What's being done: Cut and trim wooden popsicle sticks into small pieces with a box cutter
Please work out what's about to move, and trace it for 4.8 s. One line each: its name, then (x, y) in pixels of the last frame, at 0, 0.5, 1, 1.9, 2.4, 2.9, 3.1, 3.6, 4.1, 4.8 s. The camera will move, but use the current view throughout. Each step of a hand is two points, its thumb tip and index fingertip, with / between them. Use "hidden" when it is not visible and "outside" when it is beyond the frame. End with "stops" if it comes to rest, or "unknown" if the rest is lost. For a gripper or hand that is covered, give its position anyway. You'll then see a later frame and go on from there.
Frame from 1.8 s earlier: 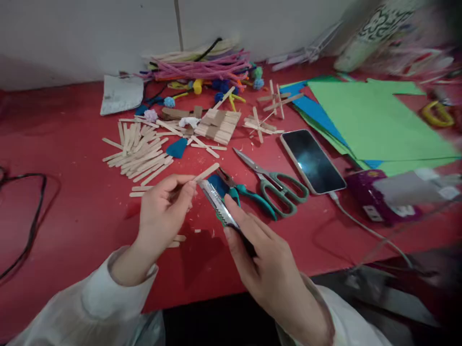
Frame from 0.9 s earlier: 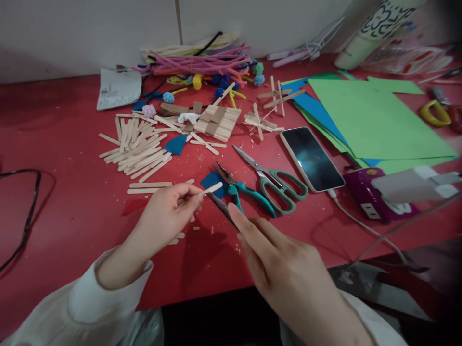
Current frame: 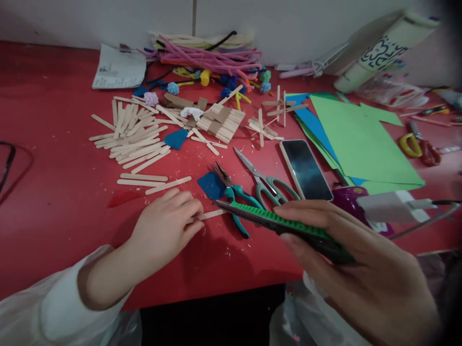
green box cutter: (285, 226) (260, 203) (287, 225) (265, 234) (258, 236) (253, 243) (256, 243) (280, 227) (275, 236) (271, 239)
left hand: (199, 221)/(195, 222) (202, 217)/(197, 219) (195, 226)/(204, 216) (197, 259)/(211, 236) (197, 262)/(211, 235) (196, 268)/(212, 238) (196, 267)/(212, 239) (205, 265)/(211, 232) (198, 261)/(213, 235) (198, 260)/(212, 235)
right hand: (287, 234)/(277, 218) (231, 212)/(226, 203) (233, 207)/(229, 204) (227, 217)/(218, 212) (224, 218)/(215, 215) (218, 226)/(218, 233) (218, 221)/(215, 226) (225, 212)/(221, 214) (223, 218)/(219, 215) unknown

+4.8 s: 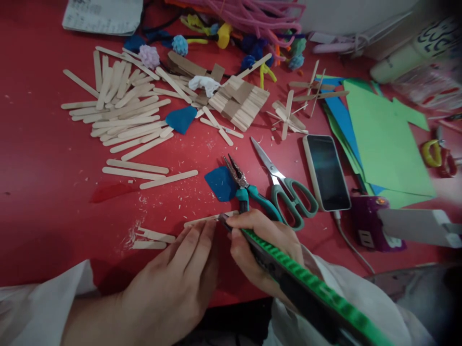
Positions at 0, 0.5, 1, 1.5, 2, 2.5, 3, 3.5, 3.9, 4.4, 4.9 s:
green box cutter: (308, 273) (305, 277) (290, 282) (288, 292) (295, 300) (290, 271) (287, 257) (361, 307) (321, 312) (310, 316) (282, 307)
wooden popsicle stick: (211, 218) (210, 218) (210, 218) (211, 219) (215, 218) (211, 217) (215, 226) (219, 237) (212, 223) stops
left hand: (202, 275)/(218, 243) (203, 275)/(218, 241) (203, 275)/(216, 244) (203, 277)/(220, 243) (193, 239)/(206, 228) (203, 217)/(195, 222) unknown

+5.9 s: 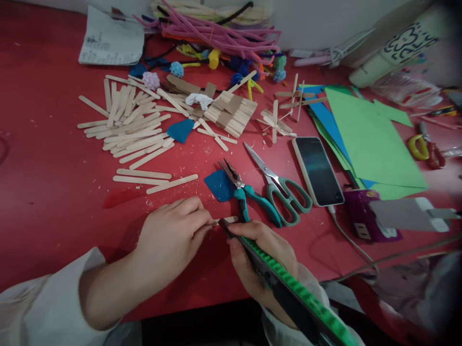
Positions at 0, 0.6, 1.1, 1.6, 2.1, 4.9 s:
green box cutter: (280, 284) (271, 281) (284, 295) (287, 296) (282, 290) hidden
right hand: (238, 239)/(233, 236) (231, 234)/(223, 237) (237, 244)/(232, 237) stops

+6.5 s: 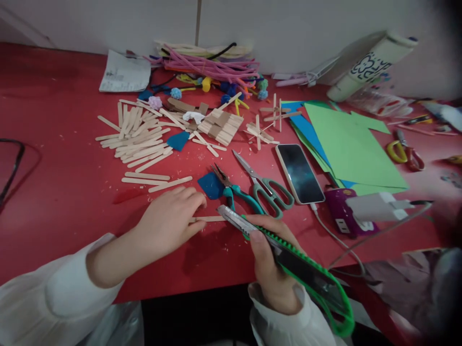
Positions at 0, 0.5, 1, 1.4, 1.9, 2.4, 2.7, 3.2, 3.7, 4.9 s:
green box cutter: (287, 259) (286, 257) (275, 263) (277, 266) (267, 267) (251, 272) (223, 239) (214, 223) stops
wooden popsicle stick: (208, 219) (209, 212) (203, 213) (205, 213) (207, 216) (203, 191) (193, 173) (204, 166) (203, 176) (203, 180)
teal-handled pliers: (230, 189) (230, 189) (230, 189) (230, 189) (230, 189) (230, 189) (230, 189) (228, 189) (243, 240) (243, 221)
left hand: (202, 217)/(199, 213) (205, 209)/(205, 214) (203, 207)/(205, 210) (201, 208)/(203, 212) (199, 209)/(197, 215) (198, 189)/(201, 190) (188, 174)/(186, 185) (204, 171)/(200, 178) (196, 178)/(196, 183) (197, 179)/(196, 187)
right hand: (252, 229)/(245, 221) (254, 231)/(248, 217) (241, 234)/(235, 226) (241, 232)/(235, 226) (233, 233)/(227, 225) (229, 240)/(220, 227) (224, 217)/(205, 206) (226, 208)/(232, 183) (264, 268)/(237, 221) (240, 230)/(234, 204)

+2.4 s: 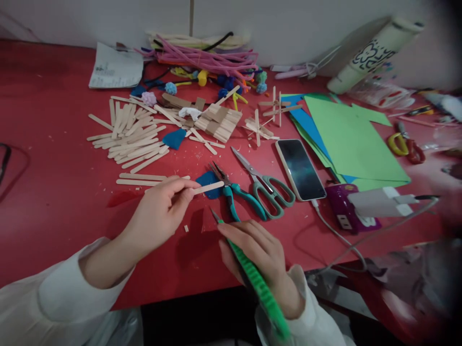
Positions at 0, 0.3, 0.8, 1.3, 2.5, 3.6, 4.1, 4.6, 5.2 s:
green box cutter: (253, 274) (224, 240) (214, 224) (214, 224) (214, 224) (257, 216) (286, 251) (271, 237) (287, 251)
wooden popsicle stick: (202, 189) (192, 171) (202, 164) (201, 174) (201, 178) (208, 192) (209, 222) (214, 221) (216, 225)
teal-handled pliers: (230, 188) (230, 188) (227, 188) (244, 243) (244, 221) (236, 204) stops
left hand: (196, 190)/(199, 190) (184, 175)/(183, 186) (201, 171)/(198, 178) (193, 178)/(193, 184) (194, 180)/(194, 188) (195, 197)/(188, 208) (200, 223)/(190, 222) (206, 221)/(192, 226) (195, 224)/(194, 225)
right hand: (229, 242)/(220, 229) (224, 218)/(204, 206) (226, 207)/(231, 182) (267, 273)/(238, 223) (240, 231)/(234, 205) (263, 231)/(251, 207) (293, 257)/(278, 240) (253, 244)/(244, 229) (226, 224)/(218, 220)

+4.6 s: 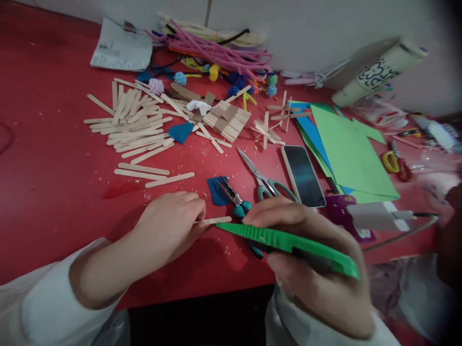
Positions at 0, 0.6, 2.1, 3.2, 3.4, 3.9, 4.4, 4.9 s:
green box cutter: (289, 245) (297, 259) (265, 265) (266, 267) (266, 267) (263, 265) (266, 264) (267, 272)
left hand: (208, 221)/(193, 226) (196, 224)/(195, 225) (201, 216)/(201, 231) (200, 218)/(202, 231) (201, 218)/(200, 231) (200, 217)/(201, 230) (199, 218)/(202, 229) (186, 222)/(201, 229)
right hand: (272, 252)/(262, 234) (232, 226)/(224, 221) (232, 240)/(224, 229) unknown

